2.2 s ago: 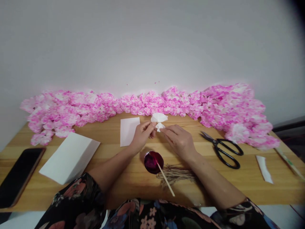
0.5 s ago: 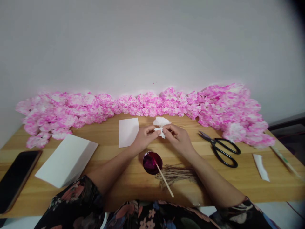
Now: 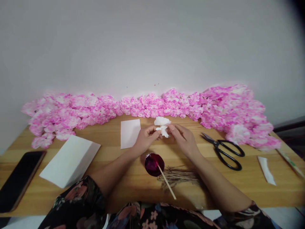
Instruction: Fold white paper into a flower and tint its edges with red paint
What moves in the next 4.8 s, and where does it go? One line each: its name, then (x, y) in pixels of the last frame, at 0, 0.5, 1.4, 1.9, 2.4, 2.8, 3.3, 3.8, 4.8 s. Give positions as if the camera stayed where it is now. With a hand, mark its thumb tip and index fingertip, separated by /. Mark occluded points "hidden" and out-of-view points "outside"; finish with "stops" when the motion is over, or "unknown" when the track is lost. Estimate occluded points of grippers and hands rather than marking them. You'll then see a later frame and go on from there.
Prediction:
right hand: (169, 128)/(166, 132) (168, 127)/(167, 131) (167, 131)/(164, 130) (166, 132)/(162, 132) (170, 126)/(167, 125) (167, 131)/(165, 132) (167, 128)/(167, 135) (166, 132)/(163, 133) (167, 129)/(167, 133)

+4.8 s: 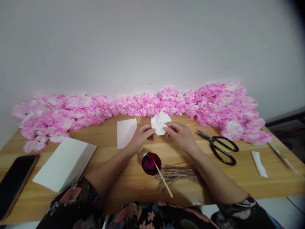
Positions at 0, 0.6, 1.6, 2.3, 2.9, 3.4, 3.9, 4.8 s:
white tissue paper flower: (161, 122) (158, 122) (158, 125) (159, 125) (161, 128) (156, 124) stops
left hand: (157, 130)/(155, 134) (161, 132)/(159, 127) (157, 131)/(158, 131) (155, 127)/(156, 133) (158, 131)/(157, 136) (155, 127)/(155, 130) (152, 124)/(152, 130) (153, 130)/(149, 126)
right hand: (163, 128)/(164, 131) (161, 131)/(160, 128) (161, 129)/(159, 127) (163, 127)/(161, 130) (162, 128)/(161, 129) (173, 125)/(172, 132) (196, 186)/(188, 188) (161, 129)/(160, 133)

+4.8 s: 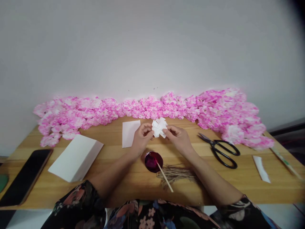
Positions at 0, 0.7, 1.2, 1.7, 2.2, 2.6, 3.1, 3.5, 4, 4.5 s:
left hand: (156, 131)/(153, 127) (155, 132)/(152, 124) (156, 131)/(154, 125) (154, 129)/(151, 125) (151, 131)/(153, 133) (152, 130)/(152, 132) (152, 131)/(153, 132) (160, 133)/(158, 134) (159, 134)/(157, 135) (158, 132)/(155, 133)
right hand: (164, 130)/(163, 133) (164, 130)/(161, 129) (162, 133)/(160, 132) (173, 132)/(169, 134) (174, 140)/(173, 142) (166, 133)/(161, 132) (165, 134)/(161, 135) (162, 135)/(161, 137) (162, 134)/(161, 137) (166, 131)/(164, 131)

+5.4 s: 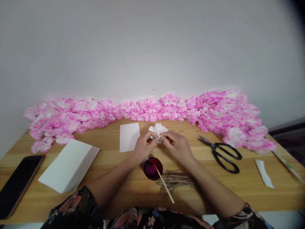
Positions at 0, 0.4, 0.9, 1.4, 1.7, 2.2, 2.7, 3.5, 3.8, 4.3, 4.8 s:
white tissue paper flower: (158, 131) (158, 131) (158, 132) (159, 132) (159, 132) (159, 133) (160, 130) (161, 133) (159, 134) (163, 136) (157, 132)
left hand: (158, 139)/(156, 140) (158, 139)/(156, 139) (156, 137)/(156, 140) (157, 137)/(157, 140) (157, 137)/(156, 140) (158, 136)/(157, 140) (160, 139)/(158, 139) (159, 138)/(158, 140) (156, 135)/(156, 139) (158, 140)/(158, 143) (153, 133)/(152, 136)
right hand: (163, 137)/(159, 137) (161, 138)/(157, 139) (161, 137)/(160, 133) (162, 136)/(157, 134) (162, 135)/(159, 134) (163, 135)/(159, 135) (163, 136)/(158, 136) (162, 137)/(157, 136) (163, 134)/(161, 135) (164, 131)/(162, 134) (169, 128)/(163, 131)

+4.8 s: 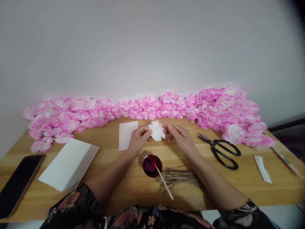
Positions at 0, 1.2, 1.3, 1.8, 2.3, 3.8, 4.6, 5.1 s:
white tissue paper flower: (156, 130) (154, 129) (155, 129) (157, 130) (160, 131) (162, 136) (156, 129) (156, 130)
left hand: (152, 131)/(151, 134) (152, 131)/(149, 129) (153, 132)/(150, 130) (154, 136)/(159, 133) (156, 136)/(157, 127) (160, 140)/(157, 149) (156, 132)/(156, 137) (155, 132)/(155, 138)
right hand: (168, 126)/(162, 129) (162, 133)/(159, 129) (165, 130)/(163, 126) (159, 137)/(158, 128) (165, 132)/(160, 129) (161, 130)/(161, 135) (162, 133)/(158, 131) (172, 133)/(165, 128)

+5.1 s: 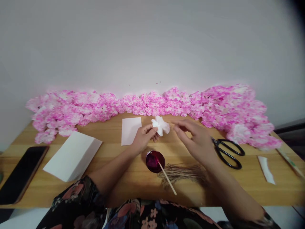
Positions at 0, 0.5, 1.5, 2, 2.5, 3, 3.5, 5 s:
left hand: (159, 128)/(158, 134) (160, 130)/(161, 137) (158, 129)/(159, 135) (159, 135)/(157, 141) (160, 132)/(157, 138) (160, 136)/(156, 142) (157, 127)/(158, 134) (157, 124)/(158, 131)
right hand: (178, 129)/(171, 124) (182, 180)/(178, 190) (166, 129)/(165, 132) (164, 134)/(163, 130) (164, 132)/(162, 133) (165, 130)/(163, 131) (167, 129)/(166, 132) (164, 134)/(163, 136)

